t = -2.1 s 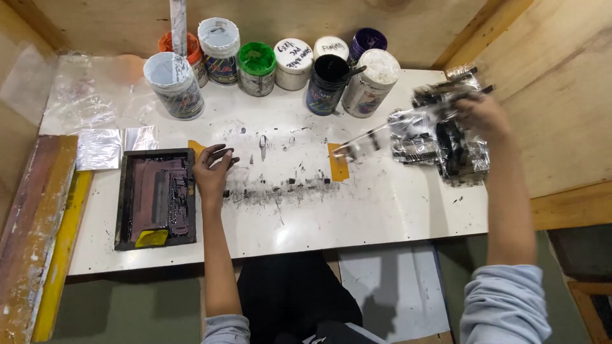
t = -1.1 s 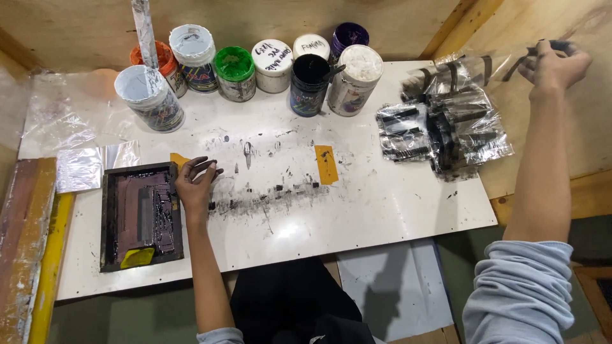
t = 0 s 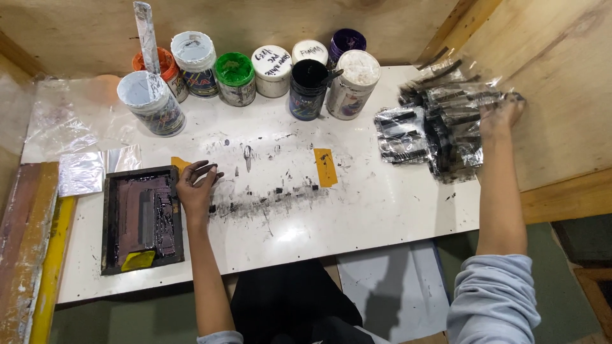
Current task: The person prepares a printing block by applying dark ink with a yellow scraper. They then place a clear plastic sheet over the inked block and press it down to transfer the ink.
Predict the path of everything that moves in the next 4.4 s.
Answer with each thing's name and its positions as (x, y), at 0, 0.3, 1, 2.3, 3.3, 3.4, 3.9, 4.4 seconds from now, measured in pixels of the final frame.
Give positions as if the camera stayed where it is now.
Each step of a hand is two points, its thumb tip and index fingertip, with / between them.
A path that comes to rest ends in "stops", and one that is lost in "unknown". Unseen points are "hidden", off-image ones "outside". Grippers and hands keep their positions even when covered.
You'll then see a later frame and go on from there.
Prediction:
clear plastic sheet with black printed bars: (464, 100) (463, 109) (467, 119) (461, 118) stops
stack of clear plastic sheets: (92, 171) (92, 171) (92, 171) (92, 171) (92, 171) (91, 171) (91, 164) (21, 159)
clear plastic sheet: hidden hidden hidden hidden hidden hidden (78, 163) (2, 158)
left hand: (215, 169)/(206, 162) (214, 169)/(206, 162) (214, 170)/(206, 163) (214, 171)/(205, 165) (79, 179)/(60, 176) (78, 182)/(50, 181) (70, 162)/(57, 158) outside
right hand: (511, 97)/(506, 95) (501, 117)/(517, 118) (500, 137)/(521, 141) (444, 156)/(474, 168) (365, 140)/(388, 139) (360, 139)/(385, 139) (358, 138)/(381, 136) (358, 139)/(379, 135)

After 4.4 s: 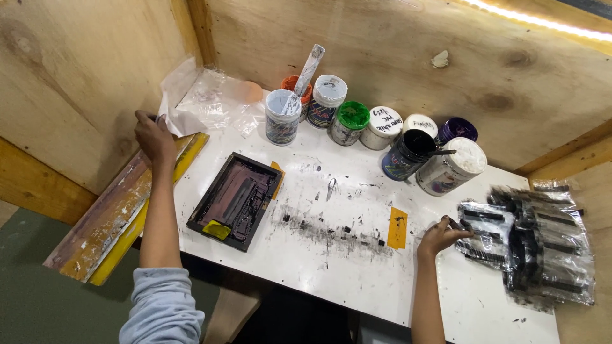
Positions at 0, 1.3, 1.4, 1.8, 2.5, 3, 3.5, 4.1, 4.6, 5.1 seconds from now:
stack of clear plastic sheets: (184, 118) (188, 124) (208, 115) stops
clear plastic sheet: (174, 113) (160, 85) (159, 95) (160, 103) (166, 81) (182, 76) (187, 79) (356, 205) (353, 202) (345, 206)
left hand: (164, 118)/(152, 117) (130, 80)/(136, 82) (135, 92)/(140, 92) (157, 103)/(164, 113) (138, 61)/(145, 69) (171, 90)/(160, 71) (191, 89)/(184, 58) (330, 184)/(345, 178) (330, 187)/(331, 178) (308, 182)/(298, 166)
right hand: (442, 217)/(466, 223) (441, 218)/(464, 221) (441, 218)/(464, 221) (441, 218)/(462, 220) (442, 215)/(470, 229) (442, 214)/(469, 228) (440, 212)/(470, 226) (417, 192)/(379, 178) (387, 199)/(397, 189) (393, 203)/(395, 192)

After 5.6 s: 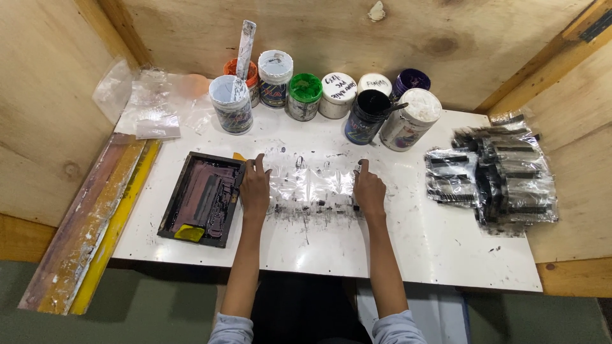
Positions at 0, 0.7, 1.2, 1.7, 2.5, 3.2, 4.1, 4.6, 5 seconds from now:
black screen-printing frame: (203, 199) (203, 199) (203, 199) (203, 199) (203, 199) (203, 199) (214, 199) (216, 197) (236, 186)
left hand: (268, 172)/(262, 157) (291, 177)/(292, 169) (304, 186)/(301, 187) (284, 171)/(278, 180) (302, 184)/(300, 183) (276, 176)/(276, 168) (196, 246)/(174, 227) (198, 241)/(186, 233) (215, 233)/(205, 228)
right hand: (357, 175)/(361, 166) (336, 173)/(340, 166) (314, 188)/(315, 189) (336, 175)/(338, 186) (343, 167)/(336, 174) (368, 162)/(367, 161) (362, 165)/(359, 163) stops

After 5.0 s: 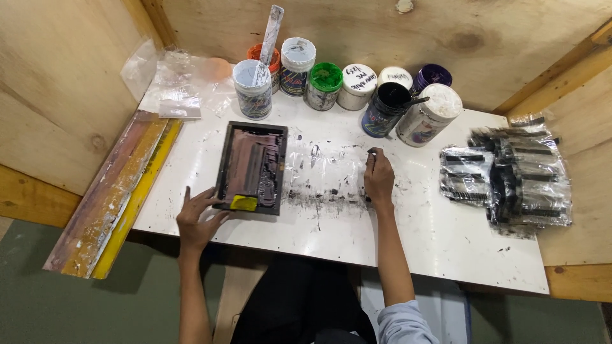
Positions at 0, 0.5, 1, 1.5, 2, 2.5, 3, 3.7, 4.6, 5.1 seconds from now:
black screen-printing frame: (251, 167) (275, 169) stops
small yellow scraper: (244, 203) (244, 203) (244, 203) (244, 203) (234, 186) (259, 135) (253, 132) (251, 128) (251, 149) (250, 164)
left hand: (230, 210)/(221, 205) (258, 206)/(247, 198) (256, 205)/(246, 198) (259, 205)/(238, 177) (259, 204)/(232, 168) (288, 201)/(249, 164) (289, 203)/(246, 165) stops
right hand: (373, 154)/(370, 153) (373, 154)/(371, 153) (371, 155)/(369, 152) (279, 208)/(282, 192) (274, 195)/(274, 187) (294, 146)/(295, 141) (291, 143)/(289, 141) (286, 140)/(285, 136) (285, 158)/(281, 152) (286, 172)/(280, 165)

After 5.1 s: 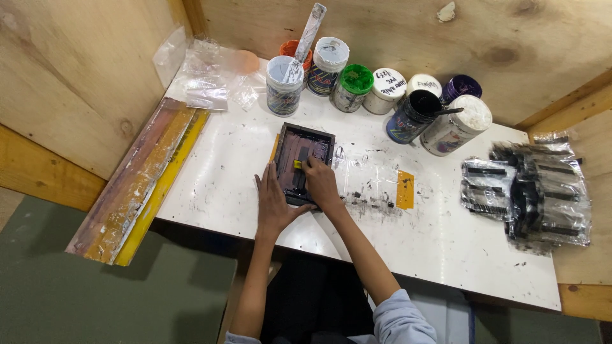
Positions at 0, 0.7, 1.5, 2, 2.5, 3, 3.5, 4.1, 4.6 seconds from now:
small yellow scraper: (300, 164) (299, 175) (302, 176) (295, 188) (294, 187) (294, 181) (297, 167) (300, 154) (302, 146)
right hand: (309, 172)/(303, 165) (307, 181)/(300, 175) (311, 180)/(308, 174) (304, 193)/(303, 187) (302, 189)/(305, 182) (300, 181)/(305, 177) (302, 170)/(307, 165) (308, 157)/(311, 152) (307, 148)/(310, 141)

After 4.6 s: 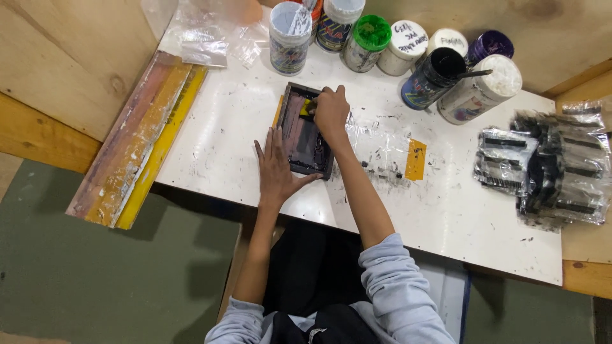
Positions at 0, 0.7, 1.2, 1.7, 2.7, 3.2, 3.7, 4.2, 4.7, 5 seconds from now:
black screen-printing frame: (305, 131) (305, 131) (305, 131) (303, 132) (256, 124) (325, 130) (339, 137) stops
small yellow scraper: (308, 108) (320, 102) (322, 101) (328, 101) (344, 93) (387, 91) (383, 93) (372, 100) (364, 113) (366, 114)
left hand: (321, 177)/(280, 127) (321, 177)/(280, 127) (319, 175)/(280, 128) (298, 172)/(278, 161) (255, 166)/(233, 162) (318, 174)/(300, 162) (335, 176)/(317, 166) stops
right hand: (313, 111)/(317, 103) (325, 108)/(330, 102) (325, 108)/(331, 103) (326, 105)/(332, 102) (345, 99)/(347, 98) (386, 99)/(393, 94) (380, 98)/(388, 96) (370, 103)/(377, 100) (364, 116)/(377, 113) (362, 119)/(372, 115)

